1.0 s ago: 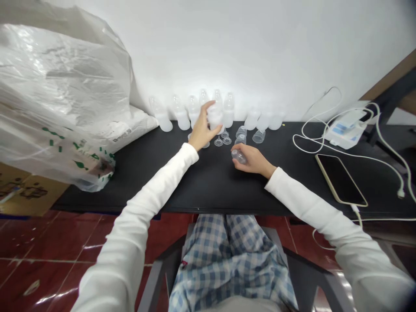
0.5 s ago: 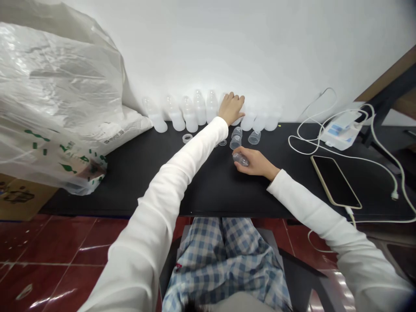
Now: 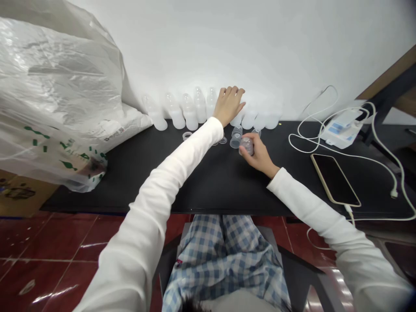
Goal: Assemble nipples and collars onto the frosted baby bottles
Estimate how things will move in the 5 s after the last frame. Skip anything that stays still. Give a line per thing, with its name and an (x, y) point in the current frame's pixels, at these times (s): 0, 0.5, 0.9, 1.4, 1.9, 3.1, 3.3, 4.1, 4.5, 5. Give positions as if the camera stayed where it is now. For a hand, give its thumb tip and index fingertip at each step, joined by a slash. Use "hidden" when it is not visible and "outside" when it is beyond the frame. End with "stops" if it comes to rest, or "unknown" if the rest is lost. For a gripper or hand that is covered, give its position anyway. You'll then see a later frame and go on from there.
clear bottle cap with collar and nipple: (246, 146) (241, 144) (232, 148) (239, 146) (237, 147) stops
left hand: (244, 106)/(244, 98) (238, 145)/(236, 147) (227, 147)/(224, 150) (233, 148)/(233, 148) (232, 150)/(229, 150) (228, 151)/(224, 151) (228, 152)/(225, 150) (225, 152)/(227, 149) stops
right hand: (239, 147)/(242, 138) (241, 140)/(247, 139) (231, 150)/(239, 147) (241, 141)/(246, 142) (234, 146)/(238, 145) (230, 152)/(233, 144) (230, 149)/(235, 145) (230, 149)/(236, 143) (235, 143)/(238, 143) (234, 142)/(238, 149)

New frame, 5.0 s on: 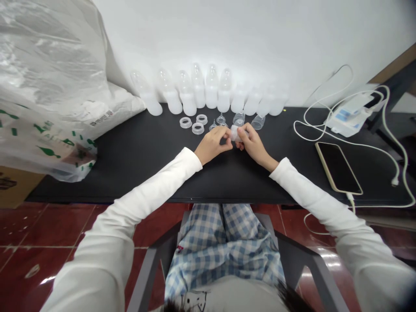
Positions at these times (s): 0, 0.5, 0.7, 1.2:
right hand: (237, 128)/(240, 136) (233, 135)/(240, 137) (231, 143)/(234, 134) (237, 145)/(231, 143)

